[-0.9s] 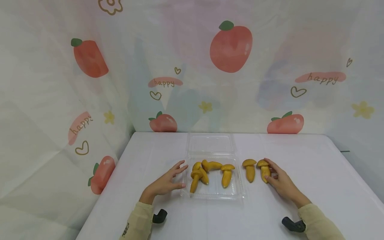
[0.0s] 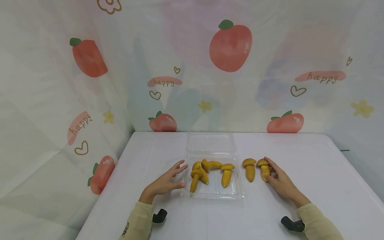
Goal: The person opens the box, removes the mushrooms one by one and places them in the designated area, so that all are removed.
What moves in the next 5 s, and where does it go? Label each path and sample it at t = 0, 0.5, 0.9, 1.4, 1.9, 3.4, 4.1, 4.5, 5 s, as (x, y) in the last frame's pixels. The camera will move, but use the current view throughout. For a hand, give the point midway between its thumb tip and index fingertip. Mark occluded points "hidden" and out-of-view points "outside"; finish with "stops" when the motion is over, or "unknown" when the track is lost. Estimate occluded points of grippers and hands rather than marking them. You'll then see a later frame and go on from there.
right hand: (270, 165) (273, 164) (279, 161) (275, 157) (264, 158) (240, 164) (232, 169) (230, 175) (231, 177)

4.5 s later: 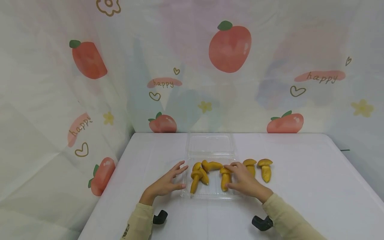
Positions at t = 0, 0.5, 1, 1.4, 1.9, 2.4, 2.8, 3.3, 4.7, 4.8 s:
yellow mushroom: (226, 178) (225, 180) (223, 184) (224, 183) (227, 180) (230, 172) (229, 169) (232, 169) (242, 167) (244, 167)
right hand: (230, 175) (231, 178) (231, 179) (232, 177) (232, 173) (235, 164) (235, 160) (238, 161) (246, 163) (248, 163)

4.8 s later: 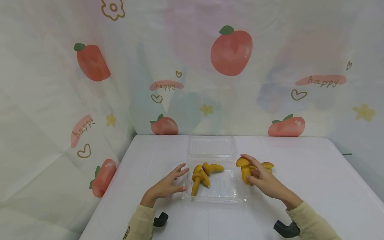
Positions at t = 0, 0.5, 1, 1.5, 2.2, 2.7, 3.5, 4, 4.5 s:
yellow mushroom: (245, 169) (255, 167) (266, 167) (275, 167) (283, 168) (286, 171) (282, 173) stops
right hand: (249, 165) (260, 163) (270, 163) (280, 163) (288, 164) (291, 166) (288, 170) (289, 170) (293, 167)

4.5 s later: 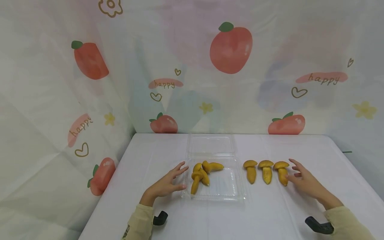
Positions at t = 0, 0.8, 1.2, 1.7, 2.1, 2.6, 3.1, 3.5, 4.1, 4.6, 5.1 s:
right hand: (293, 166) (284, 159) (272, 160) (256, 159) (245, 160) (236, 162) (224, 165) (218, 167) (216, 172) (217, 172) (221, 170)

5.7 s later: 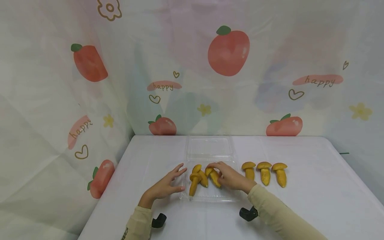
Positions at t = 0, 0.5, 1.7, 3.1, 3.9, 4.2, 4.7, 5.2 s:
yellow mushroom: (213, 175) (214, 173) (228, 167) (263, 165) (281, 166) (287, 167) (295, 171) (298, 175)
right hand: (220, 173) (221, 171) (234, 165) (270, 162) (287, 164) (292, 165) (301, 167) (304, 171)

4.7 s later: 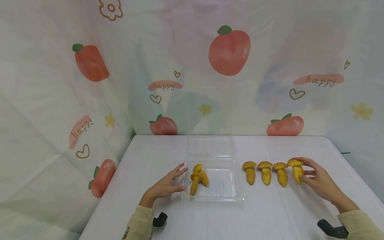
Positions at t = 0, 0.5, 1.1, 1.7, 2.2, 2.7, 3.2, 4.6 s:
right hand: (302, 167) (306, 171) (304, 171) (310, 167) (306, 162) (289, 161) (267, 161) (225, 168)

